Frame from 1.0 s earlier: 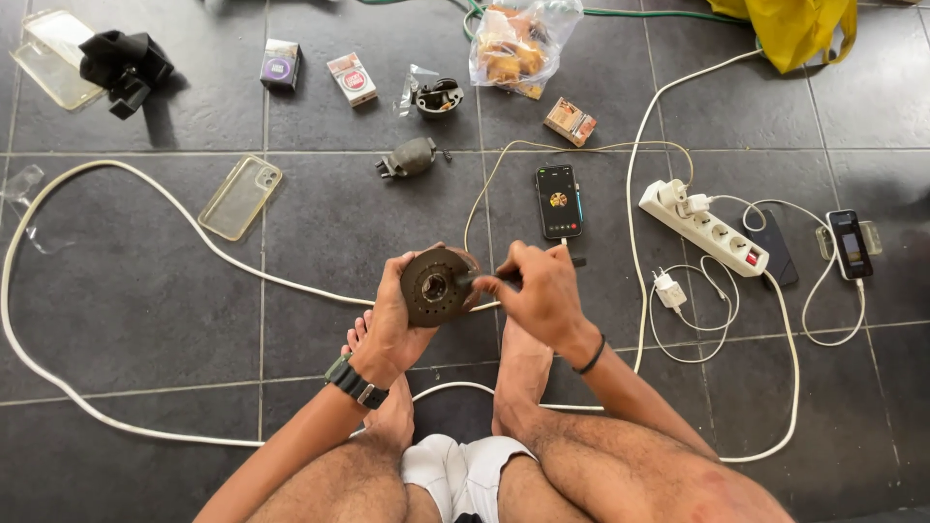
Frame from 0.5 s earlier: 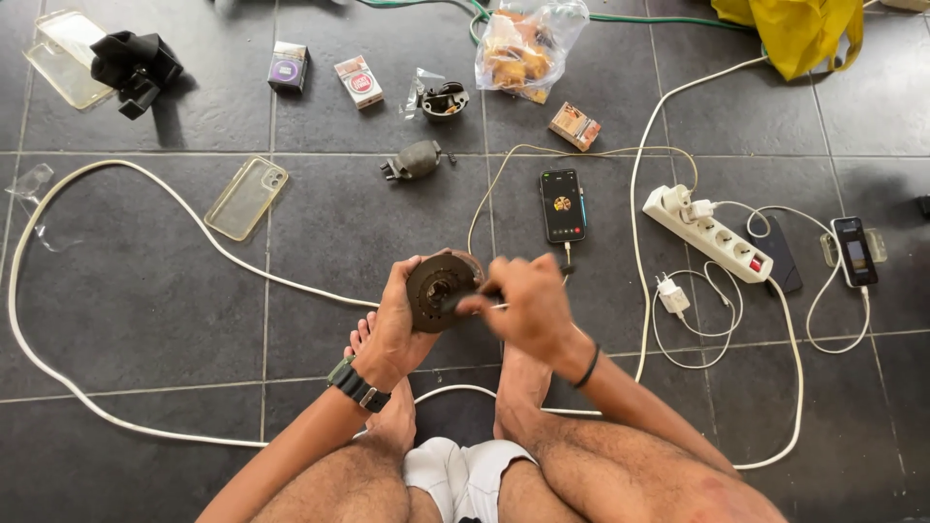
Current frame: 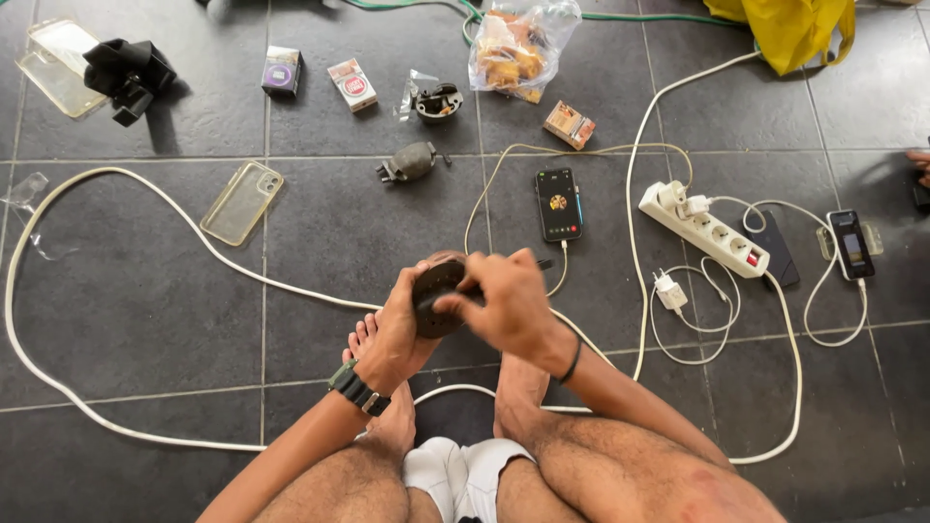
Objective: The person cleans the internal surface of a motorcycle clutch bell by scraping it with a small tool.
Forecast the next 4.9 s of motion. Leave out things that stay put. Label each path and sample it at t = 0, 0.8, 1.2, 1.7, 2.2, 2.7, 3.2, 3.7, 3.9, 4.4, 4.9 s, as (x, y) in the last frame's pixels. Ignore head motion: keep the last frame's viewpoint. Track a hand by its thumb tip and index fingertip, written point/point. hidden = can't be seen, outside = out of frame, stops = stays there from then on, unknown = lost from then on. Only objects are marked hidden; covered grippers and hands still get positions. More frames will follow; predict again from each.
thin dark scraping tool: (494, 283) (490, 275) (487, 287) (492, 286) (491, 283) (565, 253) (583, 276) (531, 274) (490, 283) stops
left hand: (429, 248)/(450, 254) (432, 255)/(454, 247) (443, 250)/(453, 249) (432, 245)/(449, 251) (430, 255)/(451, 253) (414, 261)/(435, 252) (410, 261)/(429, 251) (420, 267)/(434, 266) (429, 266)/(445, 267) (431, 253)/(445, 261) (433, 256)/(444, 267)
right hand: (433, 307)/(464, 288) (443, 289)/(472, 278) (429, 308)/(461, 292) (434, 306)/(469, 286) (430, 302)/(463, 285) (535, 240)/(548, 247) (569, 267)/(569, 230) (508, 265)/(512, 262) (447, 295)/(465, 286) (439, 300)/(462, 289) (438, 297)/(461, 289)

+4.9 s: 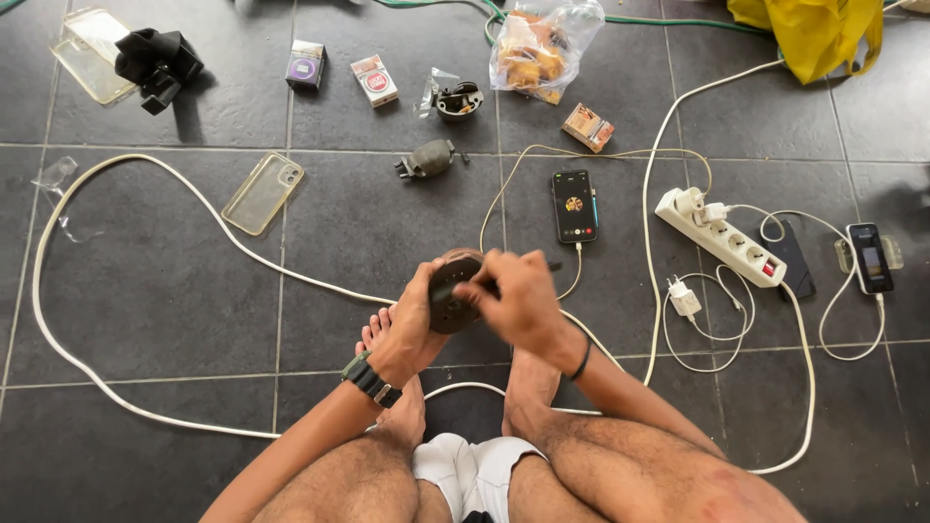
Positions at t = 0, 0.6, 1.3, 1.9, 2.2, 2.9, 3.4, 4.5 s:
thin dark scraping tool: (503, 283) (521, 256) (508, 268) (522, 256) (514, 262) (527, 253) (523, 263) (504, 300)
left hand: (453, 250)/(462, 263) (450, 234)/(458, 253) (441, 243)/(456, 253) (442, 257)/(460, 262) (454, 239)/(462, 254) (439, 236)/(456, 239) (430, 243)/(453, 231) (420, 250)/(441, 238)
right hand: (454, 292)/(477, 285) (477, 254)/(506, 257) (465, 275)/(488, 271) (479, 255)/(506, 258) (471, 267)/(497, 266) (482, 252)/(512, 258) (476, 269)/(507, 267) (458, 322)/(486, 311)

